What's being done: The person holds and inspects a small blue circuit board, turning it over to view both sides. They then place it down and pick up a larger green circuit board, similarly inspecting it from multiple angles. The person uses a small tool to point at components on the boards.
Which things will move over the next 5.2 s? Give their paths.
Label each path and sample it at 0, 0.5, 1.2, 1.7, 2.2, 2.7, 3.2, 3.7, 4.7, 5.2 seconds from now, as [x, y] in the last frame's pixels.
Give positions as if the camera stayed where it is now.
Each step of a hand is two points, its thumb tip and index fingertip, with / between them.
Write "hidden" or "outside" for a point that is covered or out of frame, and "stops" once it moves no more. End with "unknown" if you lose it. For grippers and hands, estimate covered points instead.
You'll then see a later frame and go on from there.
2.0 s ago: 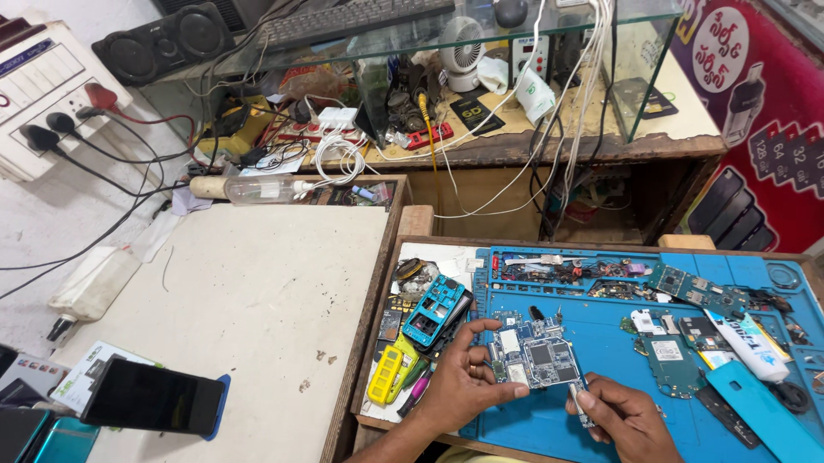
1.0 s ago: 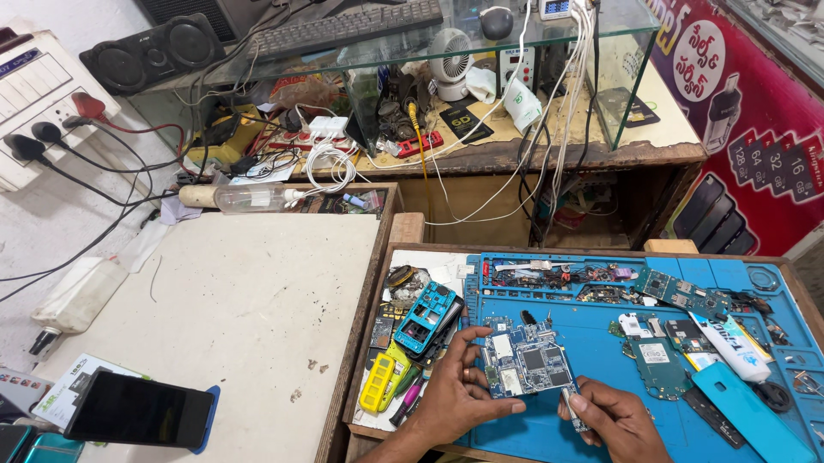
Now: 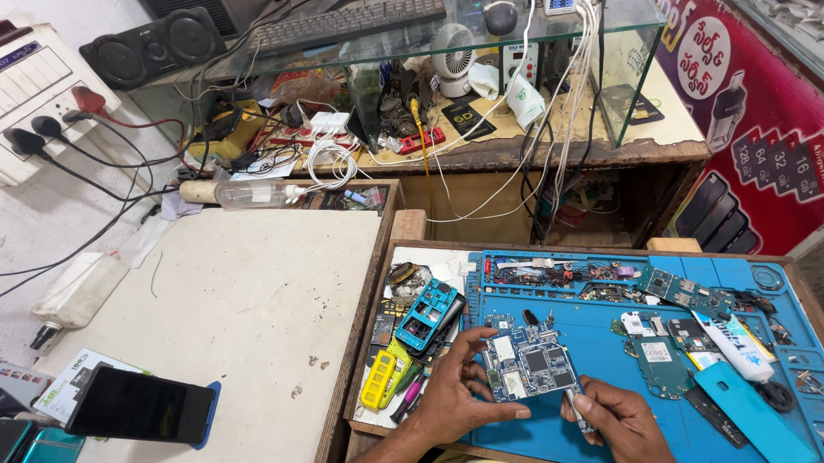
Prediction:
blue circuit board: [533, 365] [533, 366] [532, 367] [531, 364] [531, 366] [531, 370] [533, 371] [533, 371] [530, 379] [530, 392]
black and white toothbrush: [534, 324] [534, 325] [531, 326] [531, 322] [532, 325] [529, 330] [544, 331] [545, 332] [541, 338] [573, 383]
left hand: [521, 414]/[495, 330] [522, 415]/[495, 332] [520, 417]/[496, 329] [517, 416]/[492, 330] [518, 415]/[492, 335] [519, 417]/[493, 336] [519, 417]/[496, 339] [518, 418]/[494, 339] [517, 422]/[503, 345] [503, 393]/[493, 343]
right hand: [583, 395]/[572, 410] [584, 395]/[573, 410] [579, 394]/[570, 408] [578, 392]/[577, 411] [576, 393]/[576, 410] [579, 397]/[568, 410] [574, 390]/[567, 401] [575, 390]/[566, 398] [572, 394]/[565, 402] [565, 419]/[566, 404]

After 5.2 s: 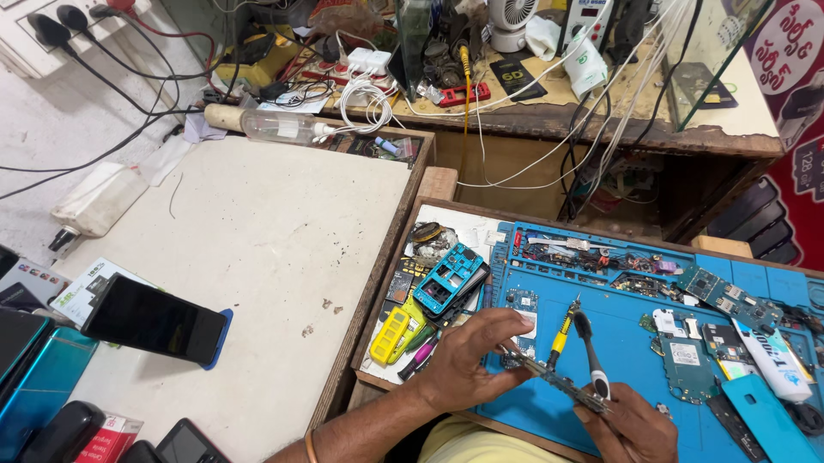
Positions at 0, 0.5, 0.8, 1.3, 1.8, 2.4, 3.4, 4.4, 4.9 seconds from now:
blue circuit board: [554, 378] [558, 371] [557, 369] [552, 373] [562, 357] [558, 363] [636, 314] [585, 361] [589, 356]
black and white toothbrush: [597, 376] [593, 365] [588, 355] [579, 352] [573, 323] [566, 322] [648, 275] [652, 349] [649, 382]
left hand: [529, 375]/[529, 322] [527, 378]/[537, 331] [529, 389]/[539, 336] [532, 395]/[536, 342] [538, 399]/[530, 310] [537, 404]/[535, 323] [454, 183]/[491, 149] [396, 40]/[432, 30] [536, 79]/[553, 76]
right hand: [582, 410]/[585, 395] [580, 408]/[579, 390] [581, 397]/[582, 391] [579, 398]/[578, 394] [593, 393]/[583, 393] [596, 396]/[584, 401] [667, 353]/[652, 357] [616, 388]/[652, 404] [521, 381]/[524, 315]

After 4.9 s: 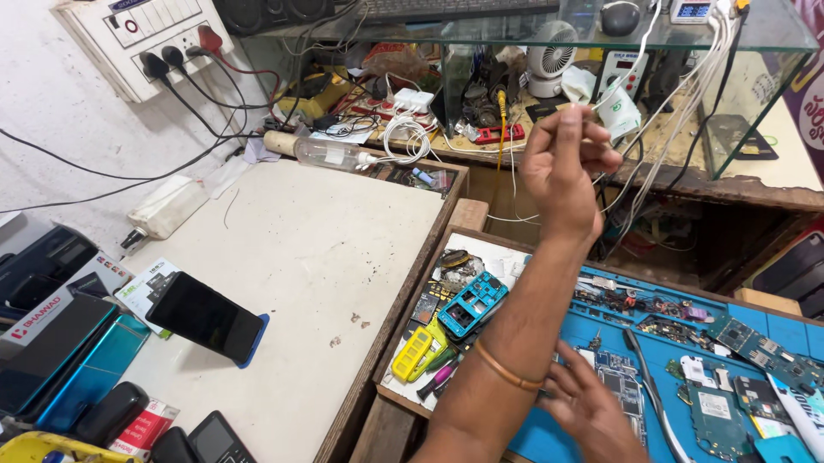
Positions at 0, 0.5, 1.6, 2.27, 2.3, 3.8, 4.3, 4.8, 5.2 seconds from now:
blue circuit board: [618, 385] [618, 385] [618, 385] [661, 414] [667, 415] [669, 362] stops
green circuit board with gold lines: [718, 421] [718, 421] [718, 421] [718, 421] [718, 421] [748, 404] [693, 388] [544, 311] [537, 314]
black and white toothbrush: [654, 395] [654, 395] [654, 395] [698, 386] [705, 386] [729, 363] [767, 402] [745, 375] [648, 385]
left hand: [564, 118]/[580, 116] [503, 122]/[511, 123] [676, 305]/[670, 274] [638, 438]/[621, 382] [643, 442]/[627, 385] [635, 435]/[640, 391] [662, 410]/[661, 378] [532, 317]/[531, 320] [528, 312]/[530, 311]
right hand: [544, 398]/[550, 338] [467, 360]/[444, 335] [535, 426]/[531, 395] [700, 420]/[705, 397] [709, 421]/[713, 398] [731, 426]/[740, 378] [730, 417]/[755, 372] [733, 406]/[735, 378] [651, 439]/[643, 408]

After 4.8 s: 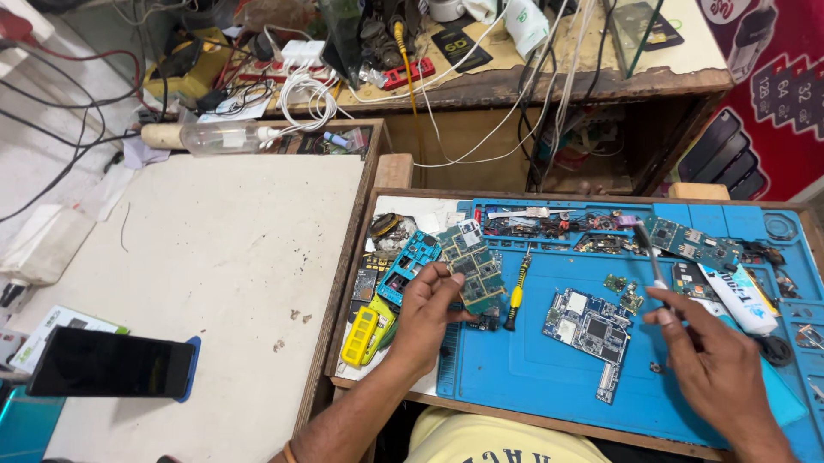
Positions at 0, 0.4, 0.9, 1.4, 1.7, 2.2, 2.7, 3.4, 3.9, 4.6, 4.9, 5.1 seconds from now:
green circuit board with gold lines: [472, 266] [465, 271] [488, 286] [539, 324] [544, 326] [555, 316] [552, 314] [551, 314] [550, 320] [547, 336] stops
black and white toothbrush: [662, 288] [578, 321] [598, 307] [590, 298] [588, 298] [601, 299] [599, 297] [604, 302] [613, 296] [605, 301] stops
left hand: [461, 276]/[462, 279] [456, 272]/[459, 270] [483, 303]/[478, 265] [516, 369]/[528, 299] [517, 357]/[528, 298] [504, 322]/[517, 296] [495, 308]/[502, 310] [495, 313]/[510, 297] [493, 308]/[509, 298] [508, 362]/[514, 305] [512, 378]/[516, 310] [510, 380]/[515, 314]
right hand: [656, 315]/[655, 288] [590, 364]/[579, 337] [589, 348]/[597, 325] [596, 331]/[593, 330] [600, 333]/[593, 329] [610, 331]/[600, 320] [606, 332]/[600, 329] [611, 333]/[602, 333] [604, 347]/[611, 314] [584, 364]/[596, 317] [585, 368]/[593, 315] [589, 370]/[595, 315]

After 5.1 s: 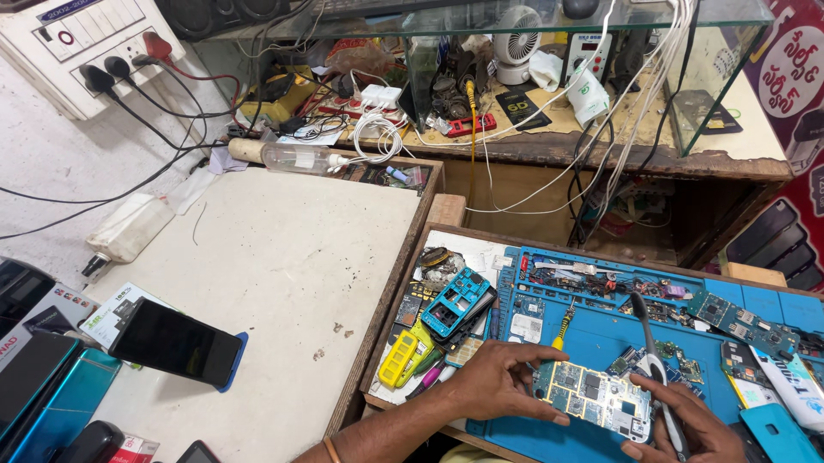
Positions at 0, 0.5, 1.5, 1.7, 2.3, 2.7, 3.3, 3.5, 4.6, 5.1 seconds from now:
green circuit board with gold lines: [592, 396] [591, 394] [556, 325] [556, 319] [584, 357] [591, 391] [596, 403] [584, 405] [576, 411] [575, 411]
black and white toothbrush: [655, 368] [660, 368] hidden hidden [700, 333] [659, 353] [639, 368] [620, 366] [609, 370] [608, 370]
left hand: [555, 427]/[562, 362] [559, 421]/[561, 358] [543, 363]/[524, 307] [545, 354]/[525, 301] [557, 392]/[550, 327] [559, 420]/[562, 355] [559, 425]/[570, 364] [562, 435]/[577, 371] [563, 438]/[569, 384] [562, 439]/[569, 384]
right hand: [632, 439]/[642, 381] [624, 443]/[644, 382] outside outside [637, 400]/[664, 343] [612, 431]/[630, 367] [612, 444]/[623, 380] [600, 441]/[603, 378] [582, 439]/[590, 380] [582, 438]/[590, 379]

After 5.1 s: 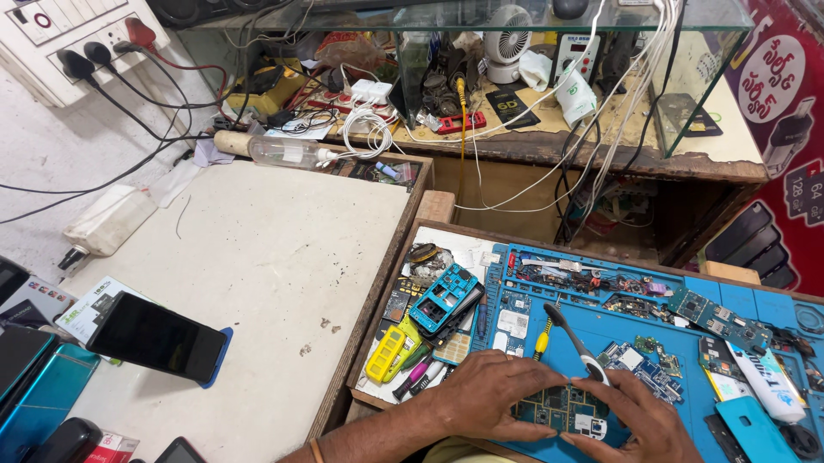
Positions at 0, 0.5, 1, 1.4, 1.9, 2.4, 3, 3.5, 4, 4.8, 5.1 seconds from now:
green circuit board with gold lines: [560, 410] [560, 410] [561, 415] [554, 375] [573, 386] [575, 394] stops
black and white toothbrush: [594, 369] [592, 369] [589, 371] [602, 350] [581, 332] [576, 337] [581, 338] [580, 339] [579, 338] [592, 331] [587, 334]
left hand: [548, 438]/[555, 384] [547, 441]/[552, 385] [548, 445]/[553, 388] [553, 416]/[541, 351] [548, 381]/[551, 364] [550, 387]/[557, 387] [546, 384]/[554, 387] stops
right hand: [566, 437]/[576, 378] [565, 438]/[574, 379] [564, 440]/[574, 381] [593, 404]/[597, 365] [600, 384]/[587, 383] [598, 385]/[581, 380] [598, 390]/[587, 385] [597, 389]/[582, 384] [597, 389]/[583, 384] [604, 381]/[595, 375] [600, 385]/[591, 377]

